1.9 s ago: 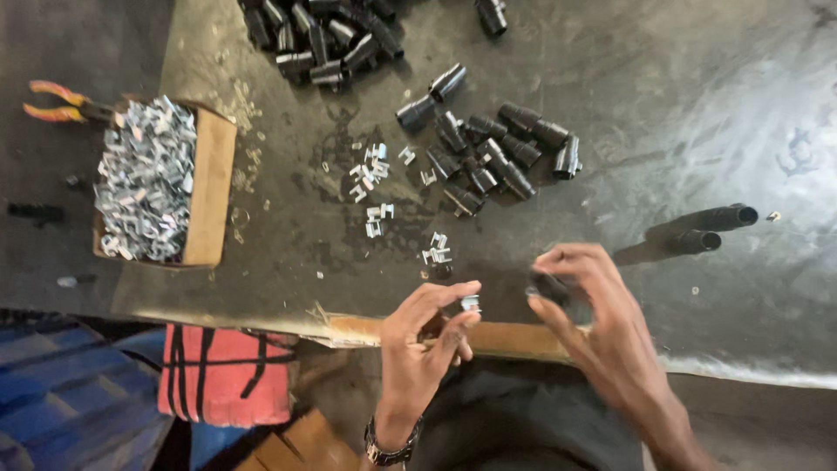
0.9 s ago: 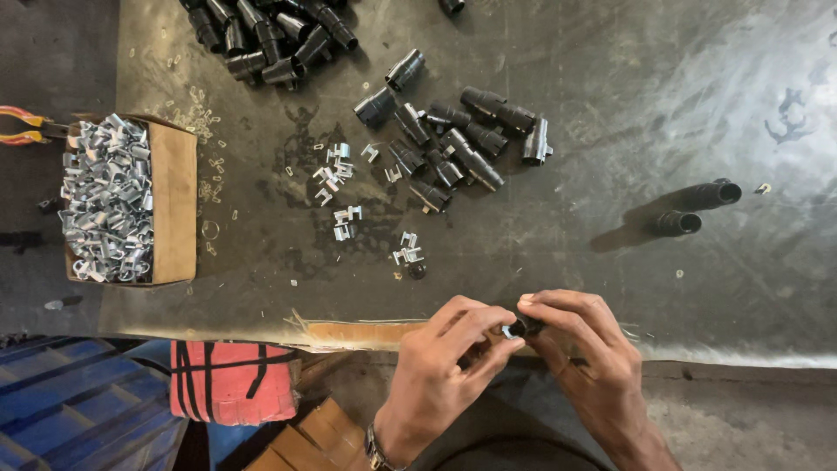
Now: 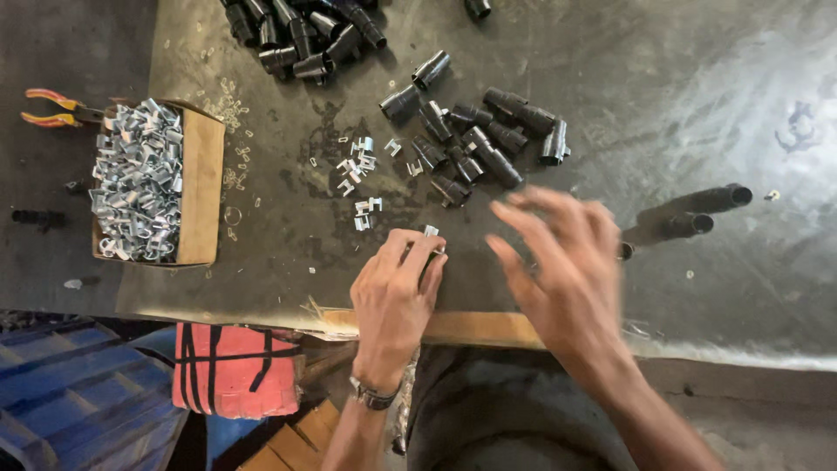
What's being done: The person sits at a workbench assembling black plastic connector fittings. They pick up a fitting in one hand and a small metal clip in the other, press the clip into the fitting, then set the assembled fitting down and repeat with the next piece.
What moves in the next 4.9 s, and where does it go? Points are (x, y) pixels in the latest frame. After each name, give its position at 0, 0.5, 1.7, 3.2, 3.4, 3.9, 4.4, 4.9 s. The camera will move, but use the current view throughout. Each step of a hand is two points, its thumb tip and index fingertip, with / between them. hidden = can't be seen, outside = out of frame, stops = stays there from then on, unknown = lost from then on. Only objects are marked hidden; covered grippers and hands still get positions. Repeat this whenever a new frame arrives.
black plastic fitting: (624, 250) (624, 250) (624, 250) (645, 234) stops
black plastic fitting: (450, 190) (503, 253) (522, 326) (674, 255) stops
black plastic fitting: (480, 144) (480, 144) (480, 144) (480, 144) (480, 144) (480, 144) (562, 230) (546, 292)
small metal clip: (425, 262) (431, 275) (507, 336) hidden hidden hidden hidden hidden
small metal clip: (424, 247) (424, 247) (424, 247) (424, 247) (424, 247) (424, 247) (410, 251) (496, 288)
left hand: (442, 257)/(438, 242) (428, 270)/(428, 260) (512, 346)/(501, 324) (611, 269)/(630, 176) (531, 281)/(538, 225) (418, 258)/(406, 233) (418, 257)/(406, 245) (487, 303)/(494, 280)
right hand: (498, 245)/(503, 209) (505, 270)/(516, 236) (521, 336)/(528, 308) (615, 271)/(787, 220) (618, 294)/(792, 226) (481, 200)/(494, 142) (550, 241)/(562, 207) (532, 311)/(558, 278)

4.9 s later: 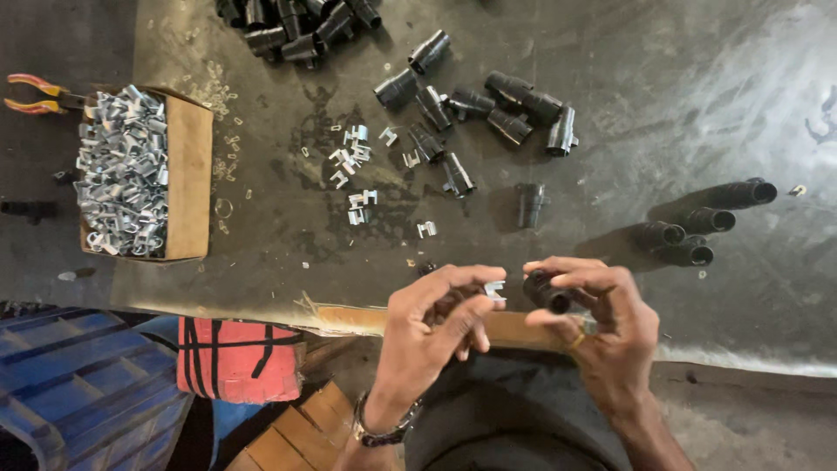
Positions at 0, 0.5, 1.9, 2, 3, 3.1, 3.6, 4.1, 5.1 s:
black plastic fitting: (548, 293) (543, 302) (561, 304) (562, 279) (614, 262) stops
black plastic fitting: (528, 205) (528, 205) (528, 205) (528, 205) (486, 243) (501, 281) hidden hidden (508, 321)
small metal clip: (494, 289) (521, 311) hidden hidden hidden hidden hidden hidden hidden
left hand: (486, 302)/(493, 278) (519, 325)/(517, 296) (561, 322)/(556, 296) (562, 300)/(557, 273) (437, 233)/(425, 216) (428, 238)/(410, 227) (478, 247)/(466, 235) (541, 279)/(534, 259) (507, 344)/(496, 307)
right hand: (533, 311)/(561, 277) (526, 320)/(550, 269) (569, 313)/(591, 282) (576, 319)/(615, 292) (488, 266)/(487, 220) (493, 295)/(494, 258) (552, 354)/(540, 327) (552, 350)/(540, 316) (516, 334)/(523, 307)

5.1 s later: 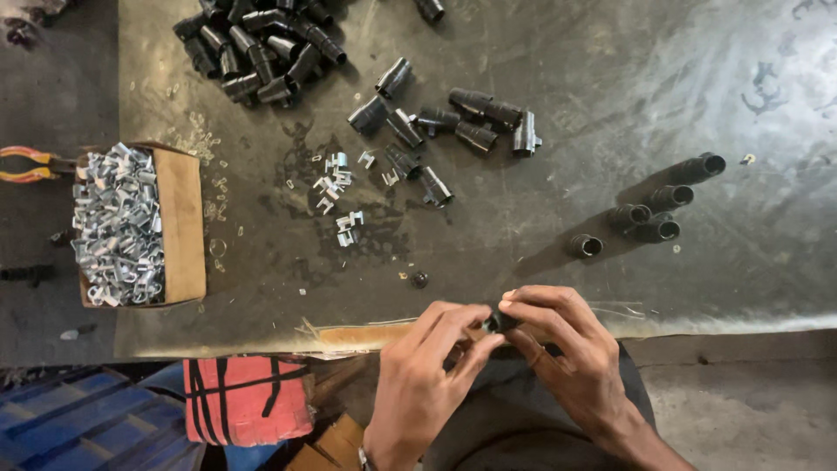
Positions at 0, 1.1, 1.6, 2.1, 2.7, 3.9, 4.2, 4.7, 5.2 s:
black plastic fitting: (702, 167) (702, 167) (702, 167) (702, 167) (702, 167) (702, 167) (702, 167) (716, 137) outside
black plastic fitting: (672, 198) (672, 198) (672, 198) (672, 198) (672, 198) (672, 198) (672, 198) (705, 166) outside
black plastic fitting: (633, 216) (633, 216) (633, 216) (633, 216) (633, 216) (633, 216) (633, 216) (682, 143) outside
black plastic fitting: (659, 230) (659, 230) (659, 230) (659, 230) (659, 230) (659, 230) (659, 230) (733, 167) outside
black plastic fitting: (586, 246) (586, 246) (586, 246) (586, 246) (586, 246) (586, 246) (586, 246) (710, 197) outside
black plastic fitting: (498, 321) (555, 243) (555, 243) (555, 243) (555, 243) (555, 243) (555, 243) (650, 156) outside
black plastic fitting: (435, 187) (427, 180) (463, 271) (495, 303) (481, 315) (504, 261) (542, 244) (646, 182) outside
small metal clip: (356, 217) (353, 221) (383, 272) (431, 304) (447, 322) hidden hidden hidden hidden
left hand: (499, 342)/(483, 309) (360, 225)/(343, 210) (396, 294)/(380, 283) (437, 316)/(431, 306) (455, 331)/(442, 308) (511, 277)/(495, 240) (543, 278)/(539, 197) (620, 185)/(644, 118) outside
right hand: (509, 333)/(510, 306) (417, 248)/(428, 194) (448, 291)/(451, 259) (485, 316)/(471, 286) (473, 326)/(475, 292) (588, 312)/(690, 249) (566, 290)/(725, 206) (623, 214)/(786, 110) outside

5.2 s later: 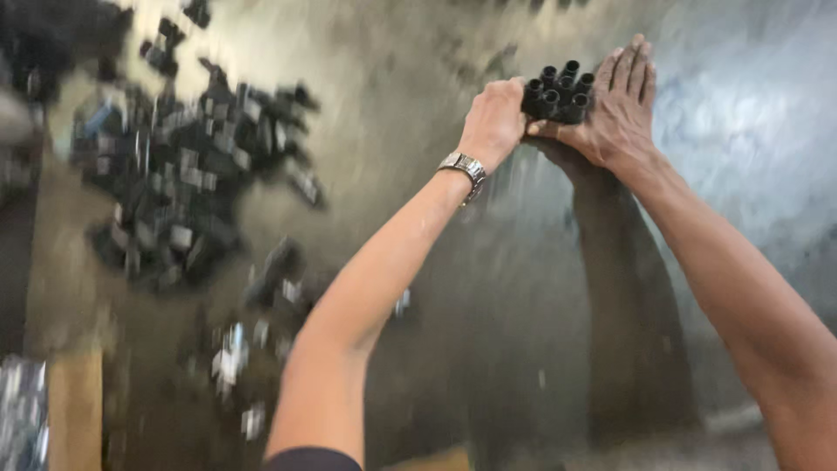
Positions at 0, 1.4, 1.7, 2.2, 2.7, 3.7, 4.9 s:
black plastic fitting: (290, 329) (290, 329) (319, 331) (368, 333) (386, 360) (440, 446) (541, 316)
black plastic fitting: (394, 289) (394, 289) (409, 293) (435, 301) (462, 309) stops
black plastic fitting: (288, 300) (288, 300) (299, 307) (320, 320) (345, 336) (319, 351) (319, 351)
black plastic fitting: (258, 289) (258, 289) (258, 289) (322, 286) (331, 297) stops
black plastic fitting: (281, 252) (281, 252) (281, 252) (356, 268) (357, 283) stops
black plastic fitting: (318, 287) (318, 287) (333, 288) (360, 290) (388, 292) stops
black plastic fitting: (346, 266) (346, 266) (361, 266) (386, 266) (411, 267) (420, 272) (420, 272)
black plastic fitting: (374, 274) (374, 274) (391, 276) (417, 281) (443, 285) (453, 287) (453, 287)
small metal clip: hidden hidden hidden hidden (326, 399) (418, 454) hidden
small heap of metal clips: (223, 360) (223, 360) (225, 346) (259, 353) (254, 367) stops
left hand: (533, 95)/(531, 82) (232, 359)/(185, 293) (279, 360)/(225, 297) (290, 359)/(258, 326) (322, 411)/(319, 401) (421, 465)/(407, 441) (332, 452)/(307, 417)
right hand: (516, 130)/(620, 33) (479, 205)/(489, 111) (283, 361)/(220, 286) (385, 338)/(345, 302) (399, 373)/(383, 346) (453, 461)/(450, 421) (561, 321)/(578, 301)

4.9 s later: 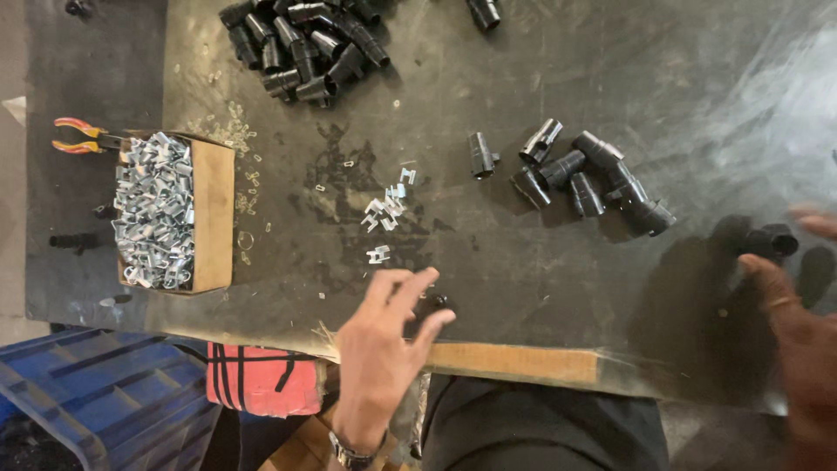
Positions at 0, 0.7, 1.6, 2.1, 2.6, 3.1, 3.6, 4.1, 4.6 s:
black plastic fitting: (651, 216) (620, 273) (568, 325) (572, 319) (720, 287) stops
black plastic fitting: (586, 195) (586, 195) (586, 195) (586, 195) (586, 195) (573, 226) (588, 313) (573, 324) (546, 331)
small metal clip: (378, 254) (393, 265) (554, 334) hidden hidden hidden hidden hidden hidden
small metal clip: hidden hidden hidden hidden hidden hidden (422, 240) (465, 279) (520, 330)
small heap of metal clips: (386, 207) (386, 207) (386, 207) (386, 207) (386, 207) (405, 198) (403, 214) stops
left hand: (446, 314)/(429, 274) (396, 269)/(388, 249) (551, 348)/(548, 316) (575, 357)/(564, 292) (421, 263)/(407, 232) (413, 222)/(406, 200) (416, 256)/(402, 255) (478, 336)/(476, 311) (524, 341)/(515, 319)
right hand: (750, 259)/(794, 242) (614, 304)/(633, 264) (563, 337)/(576, 303) (567, 336)/(580, 298) (669, 302)/(756, 276) (552, 244)/(578, 206) (551, 331)/(586, 294) (559, 339)/(574, 310) (541, 346)/(558, 311)

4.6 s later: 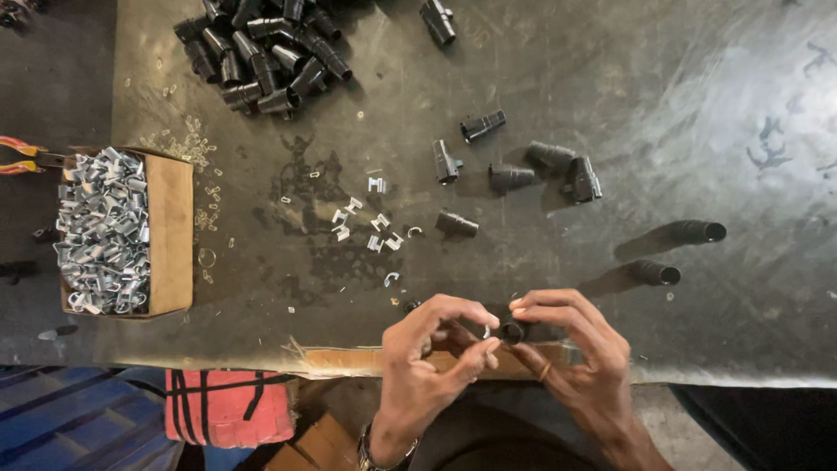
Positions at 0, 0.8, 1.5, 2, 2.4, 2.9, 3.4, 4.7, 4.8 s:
black plastic fitting: (513, 330) (510, 321) (573, 257) stops
black plastic fitting: (458, 225) (458, 225) (458, 225) (453, 233) (479, 294) (496, 309) (494, 321) (500, 281) (522, 273)
small metal clip: (391, 279) (391, 279) (391, 279) (387, 289) (413, 304) (451, 327) (474, 320) hidden hidden
left hand: (492, 342)/(482, 320) (498, 342)/(489, 318) (382, 291)/(366, 266) (385, 292)/(378, 280) (418, 308)/(430, 296) (457, 332)/(449, 306) (477, 337)/(466, 320) (504, 301)/(502, 262) (525, 294)/(526, 248)
right hand: (509, 345)/(522, 310) (509, 337)/(517, 309) (557, 282)/(583, 248) (451, 255)/(463, 212) (478, 319)/(488, 276) (503, 325)/(491, 296) (506, 332)/(513, 293) (581, 331)/(682, 295) (602, 317)/(757, 270)

